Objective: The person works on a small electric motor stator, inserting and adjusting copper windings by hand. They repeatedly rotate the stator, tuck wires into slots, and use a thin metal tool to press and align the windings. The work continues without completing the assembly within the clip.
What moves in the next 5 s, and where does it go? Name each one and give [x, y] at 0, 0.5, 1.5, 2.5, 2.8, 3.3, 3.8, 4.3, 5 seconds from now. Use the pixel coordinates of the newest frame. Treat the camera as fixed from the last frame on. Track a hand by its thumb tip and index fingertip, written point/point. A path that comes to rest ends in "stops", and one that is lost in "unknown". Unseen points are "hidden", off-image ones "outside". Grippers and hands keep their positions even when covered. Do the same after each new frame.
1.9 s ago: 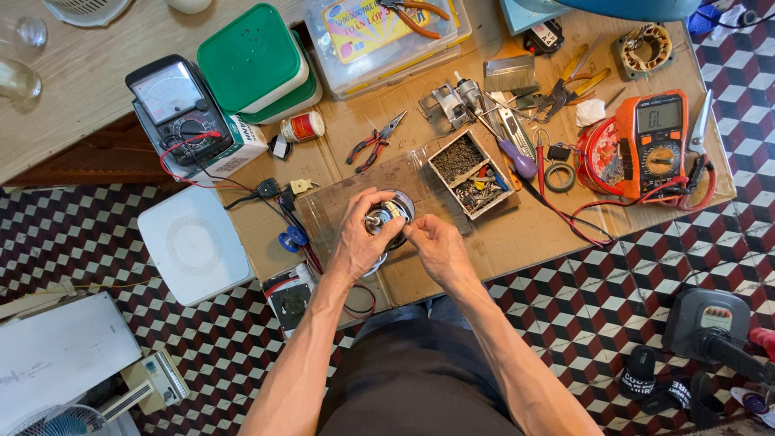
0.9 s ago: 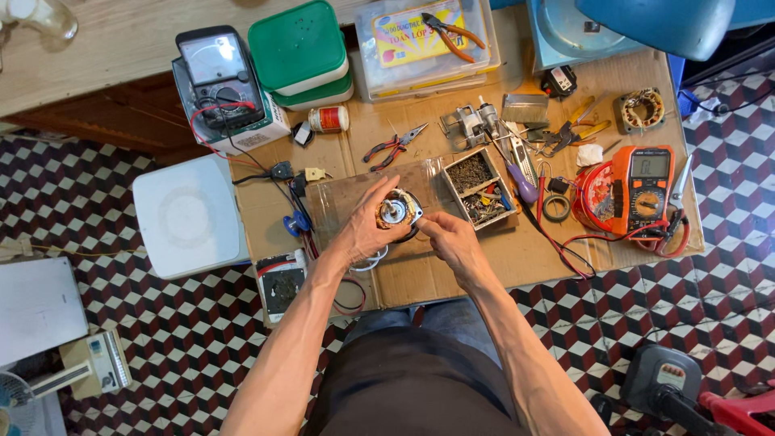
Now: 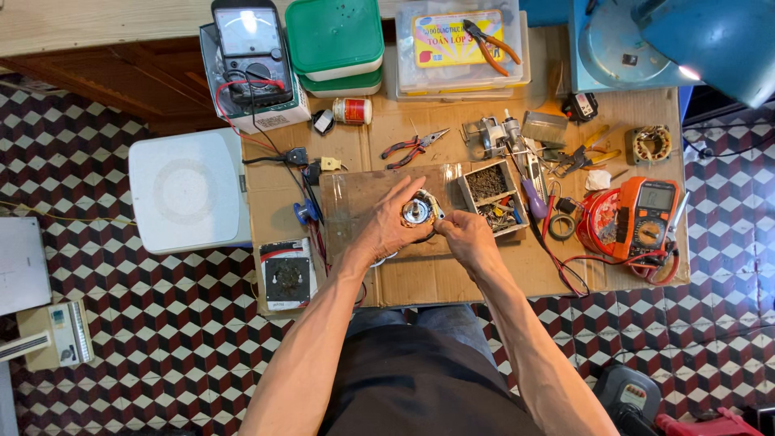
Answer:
thin binding thread: hidden hidden [455, 250] [512, 248] [534, 255] [536, 266] [534, 277] [503, 256] [506, 242]
left hand: [430, 230]/[419, 178] [422, 229]/[396, 177] [441, 254]/[435, 241] [422, 259]/[416, 254] [418, 257]/[412, 253] [424, 261]/[419, 257] [439, 272]/[432, 266] [448, 261]/[441, 255] [452, 247]/[444, 239]
right hand: [437, 222]/[437, 230] [438, 220]/[441, 236] [480, 258]/[477, 262] [617, 251]/[604, 251] [655, 251]/[642, 254] [667, 269]/[650, 271] [619, 284]/[620, 283] [574, 259]/[574, 252] [572, 242]/[572, 241]

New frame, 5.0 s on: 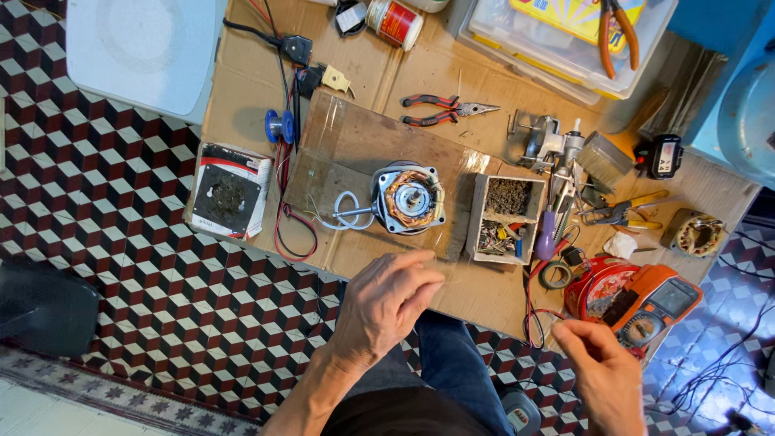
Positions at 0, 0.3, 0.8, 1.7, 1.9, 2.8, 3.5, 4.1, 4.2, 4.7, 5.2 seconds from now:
thin binding thread: [499, 303] [466, 268] [421, 221] [433, 233] [431, 232] [427, 234] [419, 237] [419, 232] [419, 231] [414, 230] [460, 241]
left hand: [438, 288]/[434, 275] [403, 231]/[398, 217] [390, 248]/[393, 241] [419, 249]/[419, 245] [421, 247]/[422, 243] [399, 272]/[409, 260] [391, 276]/[395, 256] [406, 259]/[411, 248] [405, 258]/[411, 247] [402, 255]/[410, 242] [442, 313]/[442, 300]
right hand: [565, 334]/[564, 330] [524, 307]/[517, 302] [443, 203]/[441, 197] [443, 202]/[441, 197] [443, 201]/[440, 196] [443, 202]/[441, 203] [439, 208]/[437, 206] [429, 211]/[427, 202] [426, 213]/[427, 206] [423, 210]/[424, 205] [490, 234]/[488, 229]

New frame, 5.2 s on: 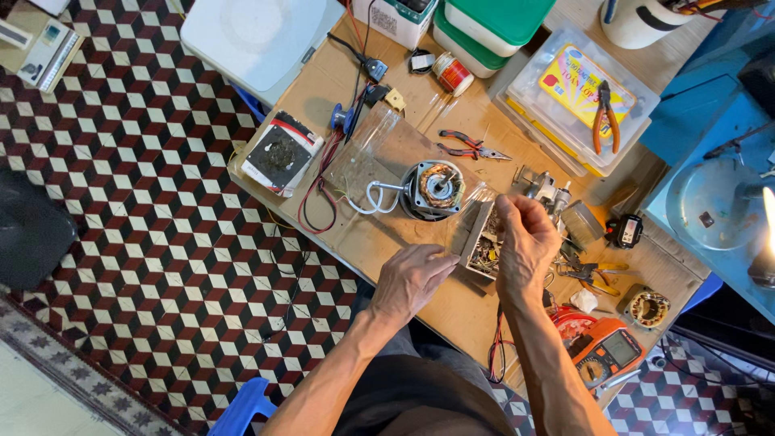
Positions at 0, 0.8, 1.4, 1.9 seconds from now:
thin binding thread: [478, 208] [435, 196] [444, 201] [446, 207]
left hand: [449, 269]/[452, 257] [404, 215]/[411, 206] [389, 224]/[398, 215] [445, 238]/[446, 235]
right hand: [504, 201]/[501, 204] [454, 187]/[454, 186] [452, 198]/[452, 194] [445, 194]/[450, 201]

